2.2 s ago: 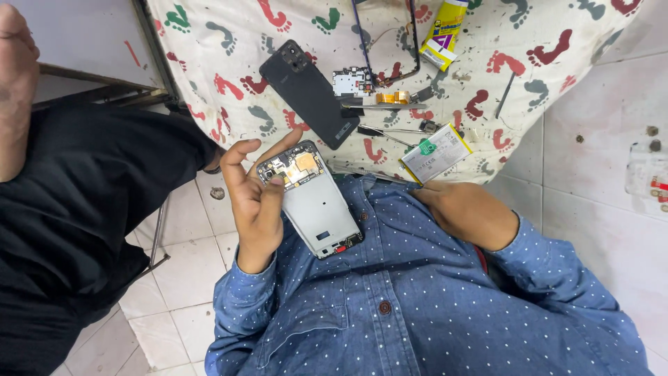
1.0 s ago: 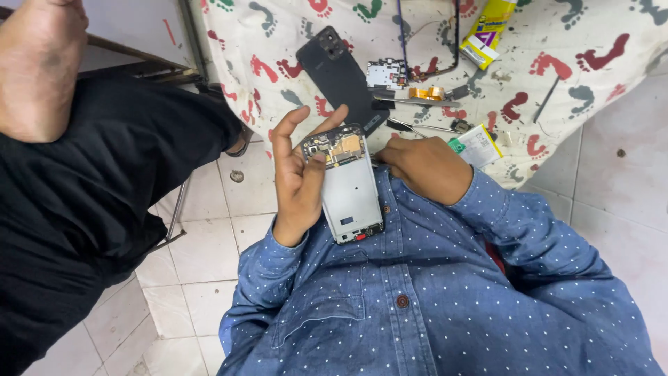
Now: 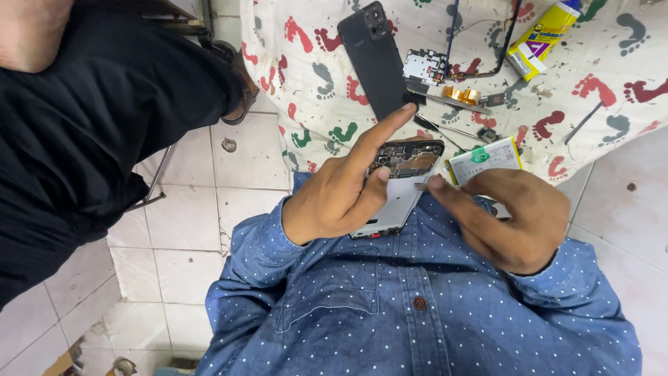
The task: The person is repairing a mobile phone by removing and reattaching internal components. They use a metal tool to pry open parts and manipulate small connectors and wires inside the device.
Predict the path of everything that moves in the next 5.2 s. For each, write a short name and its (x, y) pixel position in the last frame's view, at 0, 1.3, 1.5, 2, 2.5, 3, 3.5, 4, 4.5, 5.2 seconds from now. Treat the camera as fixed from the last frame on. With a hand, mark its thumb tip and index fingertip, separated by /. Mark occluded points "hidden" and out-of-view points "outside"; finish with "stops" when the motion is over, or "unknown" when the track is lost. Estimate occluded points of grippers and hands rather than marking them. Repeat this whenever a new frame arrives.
opened phone chassis with circuit board: (397, 188) (400, 181) (404, 199) (408, 219) (409, 216) (408, 216) (412, 216) (406, 200) (406, 166) (404, 204)
flat metal pry tool: (459, 192) hidden hidden hidden hidden hidden hidden hidden hidden (438, 191)
left hand: (377, 172)/(395, 114) (377, 126)/(403, 121) (381, 136)/(407, 147) (380, 137)/(427, 174) (375, 124)/(428, 163) (375, 126)/(425, 166) (370, 135)/(422, 166) (356, 183)/(426, 169) (378, 270)/(422, 190) (317, 217)/(410, 179)
right hand: (460, 203)/(439, 187) (440, 168)/(424, 147) (452, 185)/(433, 164) (466, 200)/(442, 178) (460, 191)/(435, 170) (459, 189)/(435, 169) (461, 199)/(431, 173) (451, 207)/(442, 190) (449, 217)/(436, 205) (447, 208)/(442, 189)

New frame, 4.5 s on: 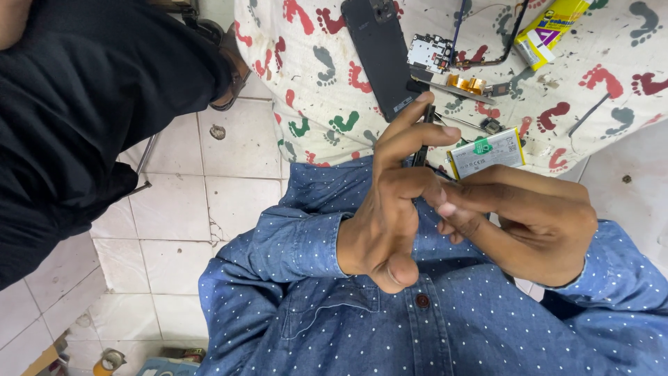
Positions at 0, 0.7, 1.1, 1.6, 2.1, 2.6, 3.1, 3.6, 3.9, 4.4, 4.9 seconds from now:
opened phone chassis with circuit board: (423, 157) (422, 196) (424, 207) (423, 205) (422, 186) (434, 164) (416, 174) (418, 194) (418, 191) (426, 179) (426, 181)
flat metal pry tool: hidden (450, 183) (552, 171) (553, 173) hidden hidden hidden hidden hidden hidden hidden
left hand: (395, 265)/(436, 182) (332, 210)/(425, 171) (327, 177)/(446, 167) (338, 202)/(462, 168) (353, 273)/(449, 177) (383, 314)/(460, 194) (334, 222)/(444, 152) (317, 182)/(455, 151) (326, 208)/(461, 150) (338, 216)/(469, 153) (363, 247)/(489, 161)
right hand: (460, 209)/(447, 197) (460, 201)/(455, 181) (470, 200)/(456, 190) (466, 199)/(455, 194) (467, 205)/(457, 185) (466, 214)/(463, 196) (463, 180)/(465, 162) (476, 187)/(463, 179) (465, 193)/(460, 188) (464, 192)/(461, 189) (459, 188)/(472, 183)

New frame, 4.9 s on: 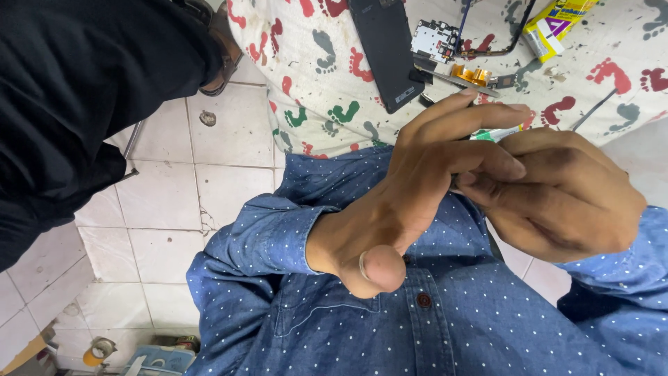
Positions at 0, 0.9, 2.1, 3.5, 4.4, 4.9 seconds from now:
opened phone chassis with circuit board: (437, 184) (435, 185) (408, 210) (415, 206) (414, 216) (416, 212)
flat metal pry tool: hidden (517, 172) (555, 168) (559, 135) (562, 155) (528, 150)
left hand: (371, 263)/(505, 161) (411, 199)/(459, 153) (441, 158)/(448, 173) (431, 145)/(449, 156) (447, 151)/(461, 177) (452, 142)/(449, 163)
right hand: (467, 186)/(482, 182) (460, 200)/(478, 199) (444, 201)/(441, 198) (470, 214)/(452, 196) (458, 207)/(451, 202) (454, 203)/(455, 194)

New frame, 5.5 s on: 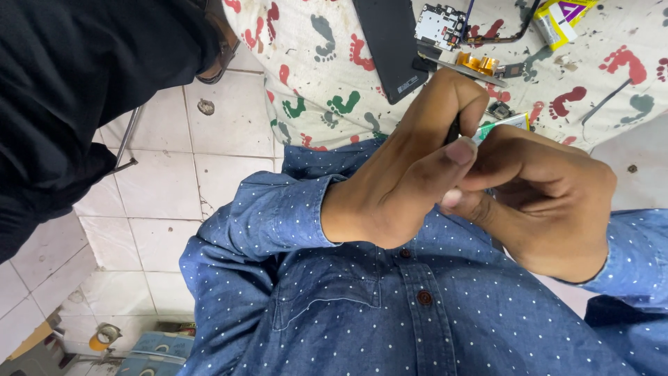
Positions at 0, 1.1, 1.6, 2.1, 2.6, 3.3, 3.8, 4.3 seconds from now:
opened phone chassis with circuit board: (451, 136) (420, 211) (421, 210) (423, 213) (422, 214) (413, 204) (446, 132) (450, 140)
flat metal pry tool: hidden (573, 140) (571, 144) (569, 152) (567, 153) hidden hidden hidden
left hand: (456, 149)/(465, 134) (464, 138)/(478, 164) (466, 138)/(475, 167) (477, 137)/(476, 167) (476, 141)/(476, 170) (459, 139)/(458, 154) (453, 162)/(469, 154) (450, 159)/(456, 139)
right hand: (457, 196)/(465, 185) (472, 203)/(467, 195) (477, 205)/(461, 202) (487, 199)/(465, 207) (492, 198)/(465, 207) (455, 184)/(473, 181) (457, 187)/(470, 176) (463, 192)/(475, 186)

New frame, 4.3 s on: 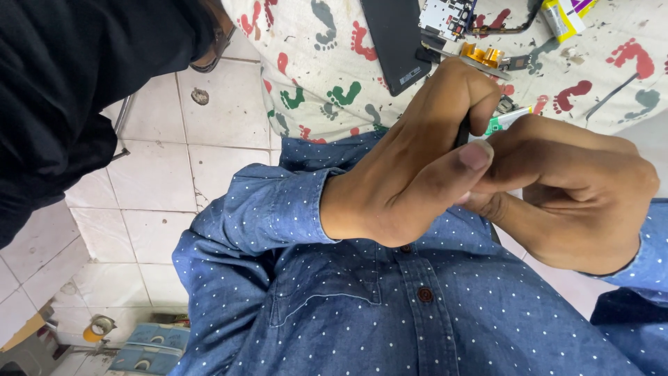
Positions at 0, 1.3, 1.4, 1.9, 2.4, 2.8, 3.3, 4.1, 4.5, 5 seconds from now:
opened phone chassis with circuit board: (461, 136) (431, 212) (430, 212) (434, 212) (437, 206) (443, 203) (475, 135) (437, 210) (439, 216) (445, 212)
flat metal pry tool: hidden (587, 131) (583, 131) (573, 135) (556, 114) (532, 129) (551, 134) (585, 143) (578, 153) (573, 154)
left hand: (463, 156)/(467, 135) (477, 121)/(489, 167) (476, 122)/(492, 166) (500, 121)/(514, 151) (480, 124)/(512, 140) (485, 140)/(495, 145) (471, 158)/(494, 130) (479, 146)/(506, 145) (481, 150)/(503, 155) (485, 149)/(501, 153)
right hand: (470, 190)/(483, 184) (500, 215)/(473, 197) (503, 215)/(473, 193) (511, 220)/(483, 186) (506, 199)/(484, 173) (493, 196)/(485, 182) (489, 190)/(477, 183) (505, 209)/(489, 199) (507, 209)/(490, 210) (510, 211)/(487, 203)

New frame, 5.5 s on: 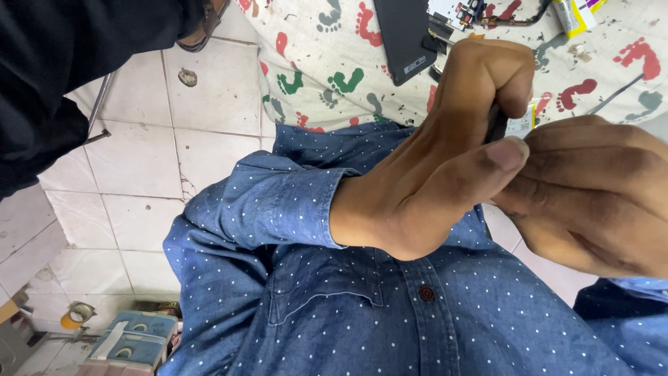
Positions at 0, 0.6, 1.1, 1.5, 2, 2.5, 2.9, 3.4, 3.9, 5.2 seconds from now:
opened phone chassis with circuit board: (495, 127) (486, 169) (467, 135) (443, 209) (443, 213) (445, 210) (476, 131) (474, 131) (479, 179) (488, 161)
flat metal pry tool: hidden hidden (488, 202) (597, 153) (593, 151) (592, 155) hidden hidden hidden (596, 186)
left hand: (493, 148)/(510, 103) (503, 207)/(509, 110) (473, 186)/(501, 105) (489, 138)/(525, 138) (496, 143)/(518, 147) (492, 142)/(514, 138) (477, 155)/(512, 160) (477, 165)/(488, 91) (475, 250)/(488, 170) (455, 178)/(465, 124)
right hand: (496, 186)/(475, 176) (489, 199)/(503, 186) (495, 203)/(502, 182) (518, 221)/(490, 206) (514, 214)/(493, 196) (509, 203)/(491, 197) (487, 181)/(500, 180) (485, 172)/(499, 168) (483, 206)/(490, 196) (533, 159)/(548, 148)

